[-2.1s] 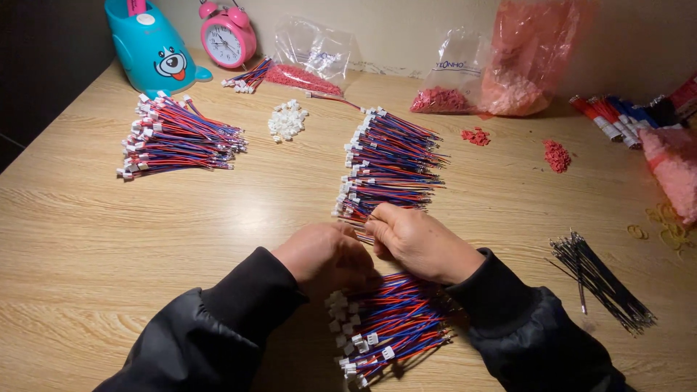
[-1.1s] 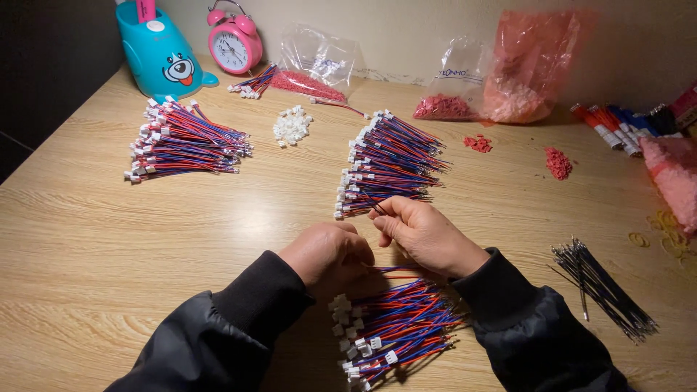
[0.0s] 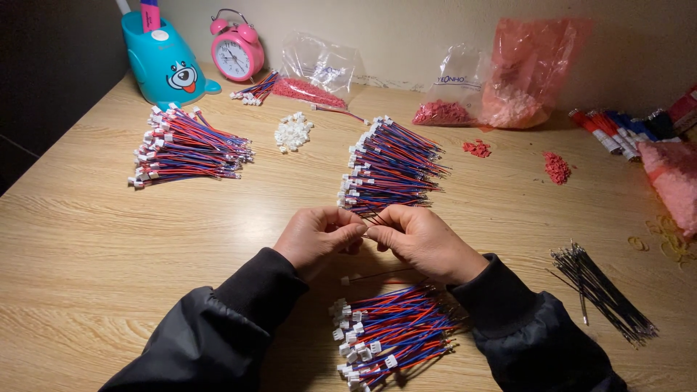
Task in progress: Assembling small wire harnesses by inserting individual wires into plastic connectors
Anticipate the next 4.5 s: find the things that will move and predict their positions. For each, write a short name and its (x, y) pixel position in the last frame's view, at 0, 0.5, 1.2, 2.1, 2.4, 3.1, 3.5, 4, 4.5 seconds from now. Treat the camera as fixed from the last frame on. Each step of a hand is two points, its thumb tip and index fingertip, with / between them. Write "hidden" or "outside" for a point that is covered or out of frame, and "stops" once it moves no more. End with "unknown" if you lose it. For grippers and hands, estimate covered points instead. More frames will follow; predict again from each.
few thin black wires: (374, 219) (380, 217) (377, 218) (389, 199) (372, 213) (375, 210) (380, 210) (372, 215) (387, 210)
red-blue harness with white connector: (383, 243) (383, 240) (388, 238) (382, 226) (375, 225) stops
left hand: (369, 231)/(366, 224) (357, 226)/(356, 207) (363, 229)/(358, 207) (352, 216)/(346, 195) (368, 220)/(361, 201) (364, 212)/(364, 208) (368, 218)/(369, 206) (366, 218)/(366, 203) (359, 238)/(355, 206)
right hand: (368, 228)/(367, 231) (377, 226)/(374, 226) (374, 225)/(370, 228) (385, 199)/(381, 206) (373, 221)/(370, 225) (376, 213)/(371, 215) (380, 218)/(371, 224) (367, 226)/(363, 226) (376, 222)/(374, 226)

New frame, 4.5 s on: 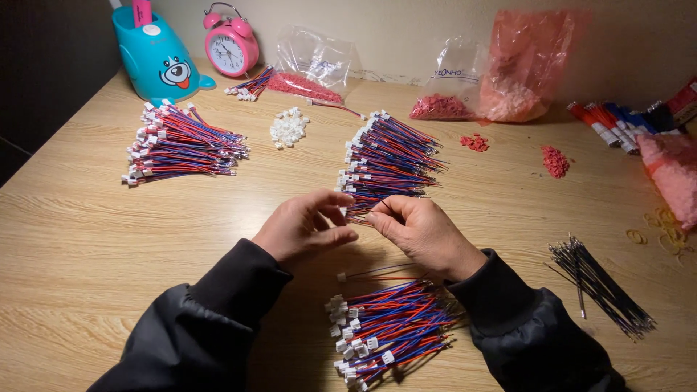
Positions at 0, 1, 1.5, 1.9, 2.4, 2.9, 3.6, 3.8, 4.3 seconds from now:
few thin black wires: (383, 206) (384, 205) (379, 210) (379, 213) (378, 213) (375, 215) (390, 183) (384, 195) (361, 218)
red-blue harness with white connector: (378, 273) (378, 237) (379, 230) (380, 231) (380, 231) (381, 231) (372, 223) (372, 224) hidden
red-blue harness with white connector: hidden hidden hidden hidden hidden hidden (384, 290) (384, 290) (377, 252)
left hand: (355, 234)/(352, 202) (354, 234)/(352, 221) (353, 221)/(350, 204) (354, 222)/(353, 205) (356, 223)/(353, 205) (361, 227)/(356, 202) (348, 231)/(352, 207) (339, 302)/(348, 279) (349, 248)/(351, 235)
right hand: (372, 218)/(371, 222) (369, 221)/(368, 222) (372, 220)/(372, 227) (370, 221)/(374, 229) (371, 222)/(374, 230) (369, 222)/(370, 232) (386, 187)/(375, 187) (383, 194)/(379, 203) (363, 221)/(360, 220)

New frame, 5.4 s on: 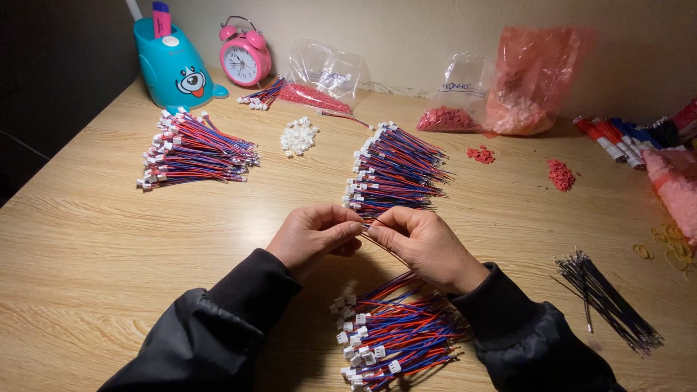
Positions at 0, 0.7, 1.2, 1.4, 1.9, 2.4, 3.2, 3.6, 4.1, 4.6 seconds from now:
few thin black wires: (377, 221) (380, 220) (381, 220) (383, 219) (378, 219) (365, 279) (373, 226) stops
red-blue harness with white connector: (387, 247) (385, 242) (386, 237) (386, 237) (388, 239) (385, 233) hidden hidden hidden hidden
red-blue harness with white connector: hidden hidden hidden hidden hidden (372, 301) (381, 247) (384, 241) (387, 240) (390, 240)
left hand: (361, 228)/(361, 219) (356, 226)/(360, 208) (359, 225)/(359, 206) (360, 225)/(360, 206) (365, 227)/(365, 208) (355, 223)/(358, 205) (361, 234)/(365, 222) (353, 227)/(359, 208) stops
right hand: (368, 232)/(367, 234) (375, 230)/(370, 230) (375, 228)/(375, 233) (376, 229)/(376, 234) (375, 229)/(372, 233) (362, 304)/(371, 296) (378, 225)/(374, 233) stops

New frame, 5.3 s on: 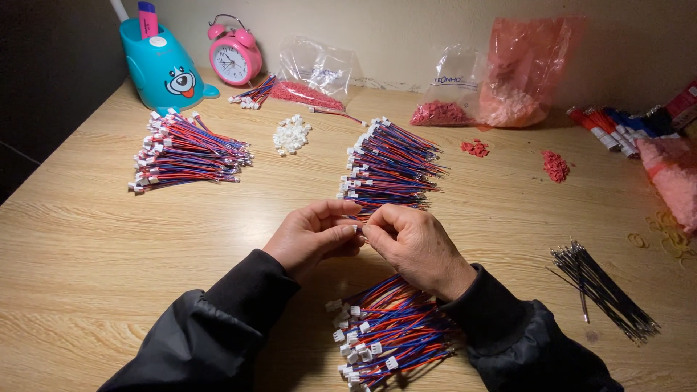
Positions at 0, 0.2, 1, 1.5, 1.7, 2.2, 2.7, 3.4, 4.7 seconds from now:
bundle of black wires: (606, 291) (606, 291) (606, 291) (608, 279) (625, 283) (637, 300) (641, 296) (638, 294) (598, 230)
pile of red and blue wire harnesses: (393, 329) (393, 329) (393, 329) (413, 313) (429, 318) (436, 329) (429, 331) (422, 325) (413, 315)
red-blue harness with white connector: (381, 240) (380, 238) (375, 215) (458, 217) (458, 217) (458, 217) (458, 217) (458, 217) hidden
left hand: (357, 229)/(359, 207) (359, 226)/(360, 204) (311, 215)/(316, 212) (392, 274)/(386, 271) (414, 312)/(405, 273) (422, 304)/(426, 283) (413, 298)/(422, 281) (405, 297)/(422, 281) (388, 322)/(412, 292)
right hand: (367, 227)/(367, 233) (366, 226)/(368, 230) (372, 232)/(373, 233) (541, 277)/(589, 259) (579, 278)/(597, 271) (606, 294)/(610, 285) (611, 294)/(612, 291) (571, 279)/(600, 284) (551, 209)/(530, 225)

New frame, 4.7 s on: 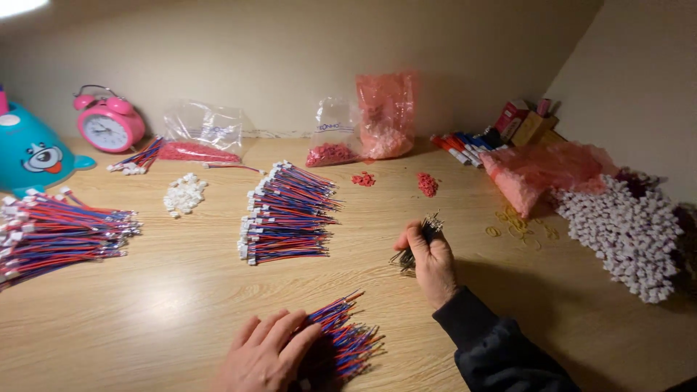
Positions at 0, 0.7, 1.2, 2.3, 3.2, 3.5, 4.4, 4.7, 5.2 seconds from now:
bundle of black wires: (418, 243) (399, 238) (378, 230) (303, 253) (302, 267) (300, 268) (301, 260) stops
pile of red and blue wire harnesses: (320, 346) (312, 313) (298, 323) stops
red-blue harness with white connector: hidden hidden hidden hidden (288, 296) (288, 295) (288, 270) stops
left hand: (301, 360)/(318, 324) (305, 321)/(299, 271) (275, 269)/(277, 246) (272, 263)/(272, 259) (260, 295)/(261, 284) (262, 296)/(261, 292) (261, 267)/(267, 262) stops
right hand: (414, 228)/(404, 243) (391, 224)/(385, 224) (364, 225)/(357, 225) (285, 255)/(288, 259) (285, 273)/(288, 276) (289, 271)/(291, 277) (288, 265)/(289, 266) stops

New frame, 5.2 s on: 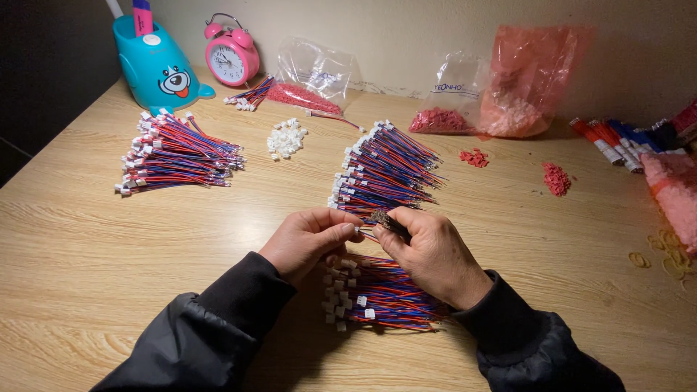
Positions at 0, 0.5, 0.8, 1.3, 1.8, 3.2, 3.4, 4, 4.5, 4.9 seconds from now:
bundle of black wires: (399, 230) (392, 233) (391, 232) (452, 182) (389, 237) (401, 228) (402, 228) stops
red-blue harness with white connector: hidden hidden hidden hidden (378, 257) (381, 238) stops
left hand: (352, 227)/(358, 221) (357, 224)/(359, 219) (358, 226)/(360, 220) (347, 219)/(349, 200) (344, 253)/(346, 249) (358, 231)/(359, 215) (359, 232)/(359, 214) (358, 233)/(359, 215) (357, 232)/(359, 215) (354, 233)/(358, 224)
right hand: (382, 229)/(380, 233) (377, 237)/(377, 236) (377, 236)/(373, 237) (439, 172)/(440, 186) (375, 236)/(376, 241) (379, 231)/(379, 234) stops

